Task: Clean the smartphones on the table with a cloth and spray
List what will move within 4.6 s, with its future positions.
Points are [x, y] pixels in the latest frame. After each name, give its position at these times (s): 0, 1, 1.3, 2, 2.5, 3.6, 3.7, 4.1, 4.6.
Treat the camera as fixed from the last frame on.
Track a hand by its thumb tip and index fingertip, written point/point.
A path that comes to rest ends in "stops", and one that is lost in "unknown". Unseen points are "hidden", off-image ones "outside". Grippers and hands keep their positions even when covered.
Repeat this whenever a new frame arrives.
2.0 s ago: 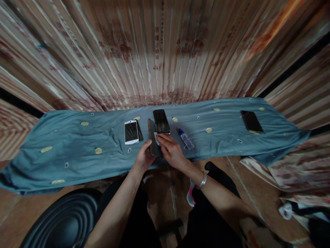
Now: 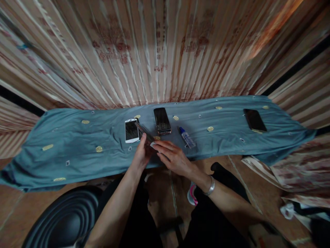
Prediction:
dark green-cased smartphone: [148, 136] [157, 141] [163, 145] [162, 145] [159, 143] [163, 147] [164, 146] [160, 143] [160, 143]
small grey cleaning cloth: [153, 145] [159, 138] [163, 129] [166, 127] [163, 131] [160, 127] [161, 124] [166, 125] [168, 127]
left hand: [147, 133]/[155, 135] [153, 135]/[161, 135] [158, 139]/[165, 137] [156, 140]/[164, 137] [152, 137]/[160, 134] [159, 140]/[166, 138] [160, 141]/[167, 139] [153, 139]/[165, 138] [152, 137]/[166, 137]
right hand: [159, 153]/[150, 146] [168, 149]/[156, 138] [171, 142]/[160, 130] [173, 139]/[163, 127] [170, 143]/[159, 132] [168, 140]/[157, 127] [170, 138]/[160, 124] [170, 136]/[164, 123] [169, 134]/[164, 125]

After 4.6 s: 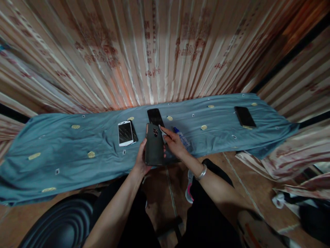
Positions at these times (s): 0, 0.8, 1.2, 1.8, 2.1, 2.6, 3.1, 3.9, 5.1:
dark green-cased smartphone: [154, 145] [154, 146] [153, 146] [150, 146] [145, 144] [147, 144] [158, 151] [150, 143] [142, 142]
small grey cleaning cloth: [161, 129] [159, 135] [157, 138] [157, 144] [163, 158] [157, 150] [158, 138] [159, 154] [159, 153]
left hand: [146, 139]/[160, 139] [149, 140]/[154, 137] [148, 139]/[152, 140] [144, 139]/[142, 131] [137, 137]/[133, 131] [140, 138]/[138, 131] [153, 144]/[152, 134] [151, 140]/[137, 130] [132, 134]/[138, 135]
right hand: [163, 136]/[158, 127] [159, 140]/[154, 132] [157, 142]/[152, 135] [155, 145]/[150, 139] [156, 151]/[150, 144] [163, 156]/[151, 148] [163, 146]/[153, 138] [157, 153]/[150, 147] [161, 157]/[154, 150]

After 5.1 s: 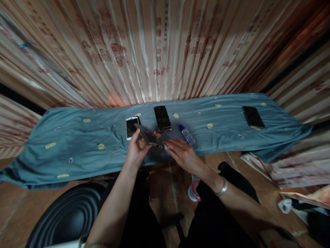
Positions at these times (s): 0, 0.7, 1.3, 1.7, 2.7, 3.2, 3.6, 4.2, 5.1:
dark green-cased smartphone: [149, 136] [156, 139] [157, 134] [159, 138] [169, 147] [165, 145] [162, 140] [165, 136] [173, 137]
small grey cleaning cloth: [166, 147] [168, 148] [172, 150] [167, 146] [167, 126] [170, 133] [174, 130] [169, 136] [175, 120]
left hand: [140, 128]/[145, 129] [153, 133]/[146, 129] [152, 132]/[145, 128] [161, 135]/[160, 134] [174, 148]/[172, 139] [167, 143]/[171, 140] [158, 135]/[167, 136] [163, 133]/[167, 133] [170, 135]/[176, 134]
right hand: [167, 150]/[161, 144] [165, 149]/[160, 142] [166, 145]/[160, 141] [162, 150]/[157, 139] [173, 131]/[164, 120] [169, 129]/[162, 126] [171, 123]/[167, 123] [168, 133]/[164, 127] [177, 125]/[172, 116]

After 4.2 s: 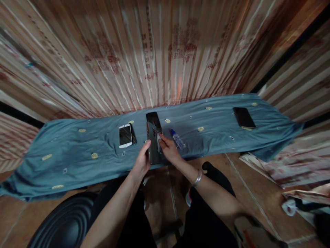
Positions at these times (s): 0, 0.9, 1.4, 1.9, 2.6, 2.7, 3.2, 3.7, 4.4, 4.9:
dark green-cased smartphone: [154, 143] [162, 143] [159, 138] [154, 137] [159, 142] [159, 142] [159, 144] [157, 143] [153, 145] [152, 145]
small grey cleaning cloth: [159, 143] [164, 126] [164, 127] [157, 132] [161, 130] [161, 131] [164, 128] [163, 129] [161, 130] [159, 134]
left hand: [152, 140]/[155, 140] [159, 141]/[164, 140] [154, 136]/[160, 134] [149, 134]/[155, 132] [156, 139]/[160, 137] [155, 139]/[159, 138] [157, 140]/[161, 139] [153, 140]/[159, 138] [148, 141]/[157, 139] [147, 141]/[155, 139]
right hand: [159, 140]/[155, 134] [166, 131]/[161, 123] [167, 133]/[161, 123] [163, 140]/[154, 130] [164, 135]/[157, 126] [165, 136]/[157, 128] [167, 135]/[160, 125] [167, 136]/[159, 127] [166, 137]/[158, 130] [163, 138]/[155, 131]

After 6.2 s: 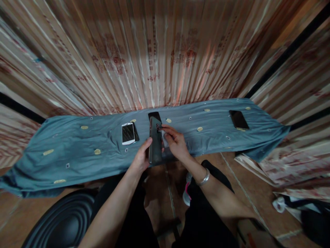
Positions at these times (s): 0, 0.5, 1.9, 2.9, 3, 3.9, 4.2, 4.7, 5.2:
dark green-cased smartphone: [156, 141] [156, 141] [151, 141] [153, 141] [154, 142] [158, 148] [161, 149] [154, 143] [148, 142]
small grey cleaning cloth: [165, 138] [163, 140] [156, 136] [159, 134] [159, 136] [157, 132] [160, 128] [165, 139] [153, 132]
left hand: [153, 137]/[158, 139] [159, 141]/[159, 135] [144, 136]/[152, 136] [148, 137]/[155, 136] [149, 137]/[155, 137] [157, 141]/[161, 140] [157, 142]/[163, 143] [149, 139]/[157, 139] [142, 137]/[149, 136]
right hand: [165, 134]/[159, 131] [163, 135]/[159, 133] [162, 140]/[152, 135] [165, 139]/[155, 133] [164, 139]/[155, 133] [162, 136]/[153, 128] [165, 132]/[158, 123] [163, 130]/[158, 133] [156, 139]/[150, 128]

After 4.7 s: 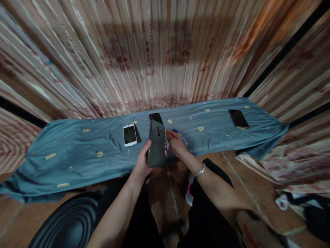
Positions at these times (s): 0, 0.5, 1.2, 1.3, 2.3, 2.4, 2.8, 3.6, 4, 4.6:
dark green-cased smartphone: [157, 144] [151, 143] [155, 145] [156, 145] [148, 138] [147, 137] [146, 139] [151, 139] [145, 141] [147, 140]
small grey cleaning cloth: [168, 140] [155, 133] [152, 137] [154, 135] [147, 150] [148, 150] [149, 151] [152, 145] stops
left hand: [151, 139]/[160, 140] [144, 139]/[151, 137] [148, 139]/[153, 138] [151, 140]/[157, 139] [148, 136]/[152, 139] [149, 137]/[152, 139] [149, 138]/[149, 139] [151, 139]/[153, 140] [142, 134]/[148, 137] [143, 135]/[153, 136]
right hand: [165, 131]/[160, 134] [159, 139]/[152, 129] [157, 142]/[147, 134] [159, 139]/[149, 130] [154, 153]/[143, 153] [155, 152]/[144, 152] [155, 153]/[146, 151] [158, 147]/[148, 145] [157, 153]/[147, 152] [157, 154]/[148, 150]

